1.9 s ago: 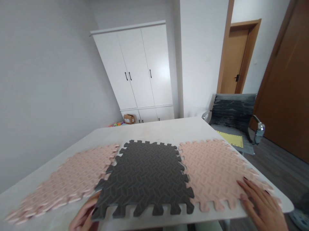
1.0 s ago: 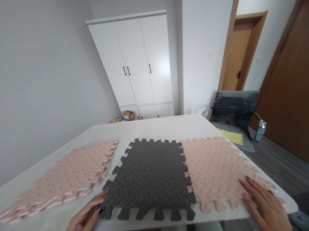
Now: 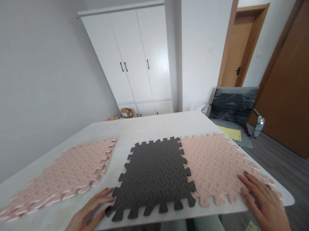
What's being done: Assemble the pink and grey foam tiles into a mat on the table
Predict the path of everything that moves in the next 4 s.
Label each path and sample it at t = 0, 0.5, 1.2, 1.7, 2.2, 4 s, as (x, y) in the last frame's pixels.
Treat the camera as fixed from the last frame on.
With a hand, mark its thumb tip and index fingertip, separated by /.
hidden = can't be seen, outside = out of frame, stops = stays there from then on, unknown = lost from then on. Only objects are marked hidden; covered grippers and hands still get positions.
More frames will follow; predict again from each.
left hand: (105, 209)/(111, 198) (186, 220)/(197, 198) (186, 210)/(196, 192) (195, 226)/(200, 199) (201, 222)/(199, 195) (199, 212)/(194, 189)
right hand: (245, 194)/(241, 178) (245, 193)/(241, 178) (244, 192)/(241, 177) (244, 193)/(240, 178) (225, 179)/(220, 169) (180, 150)/(177, 146)

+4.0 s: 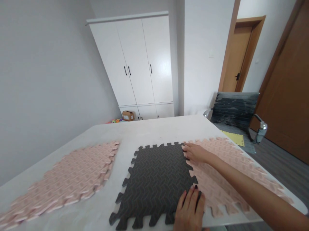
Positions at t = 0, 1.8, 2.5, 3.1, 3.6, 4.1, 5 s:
pink foam tile: (70, 173) hidden (199, 130) stops
right hand: (186, 154)/(183, 150) (187, 148)/(183, 145) (229, 134)/(226, 134) (223, 137)/(222, 137) (223, 138)/(221, 136) unknown

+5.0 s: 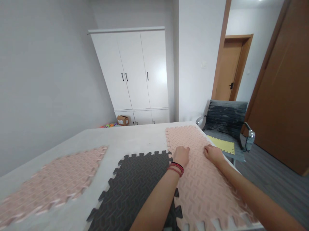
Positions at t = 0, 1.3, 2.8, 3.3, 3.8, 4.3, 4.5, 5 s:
pink foam tile: (58, 178) (67, 162) (150, 141) stops
left hand: (190, 156)/(188, 150) (80, 162)/(76, 168) (133, 153)/(132, 149) (132, 153)/(131, 150) (131, 152)/(130, 149) (131, 153)/(130, 150) (133, 155)/(131, 152) (140, 154)/(139, 148)
right hand: (205, 149)/(207, 152) (206, 149)/(205, 148) (189, 149)/(187, 146) (170, 155)/(165, 150) stops

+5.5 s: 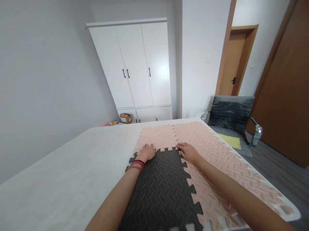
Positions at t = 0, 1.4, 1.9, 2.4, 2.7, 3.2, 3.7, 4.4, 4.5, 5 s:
left hand: (155, 151)/(152, 146) (164, 150)/(152, 144) (164, 149)/(152, 143) (164, 151)/(152, 142) (164, 151)/(152, 142) (165, 152)/(151, 142) (164, 150)/(151, 142) stops
right hand: (182, 151)/(176, 146) (175, 153)/(171, 148) (174, 149)/(173, 145) (174, 145)/(174, 140) (172, 139)/(172, 135) (172, 137)/(173, 132) (169, 133)/(172, 132) (166, 130)/(170, 127) (167, 129)/(170, 127) (173, 141)/(172, 136)

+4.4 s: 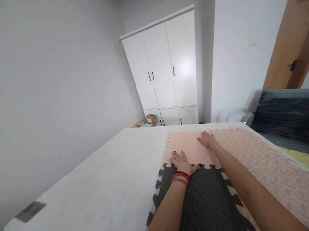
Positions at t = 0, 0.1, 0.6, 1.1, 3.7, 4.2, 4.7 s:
pink foam tile: (280, 197) (280, 197) (280, 197) (280, 197) hidden outside (257, 195)
pink foam tile: (235, 144) (235, 144) (235, 144) (235, 144) hidden (242, 144) (225, 139)
right hand: (198, 137)/(202, 133) (199, 136)/(202, 134) (211, 155)/(208, 147) (218, 174)/(213, 162) unknown

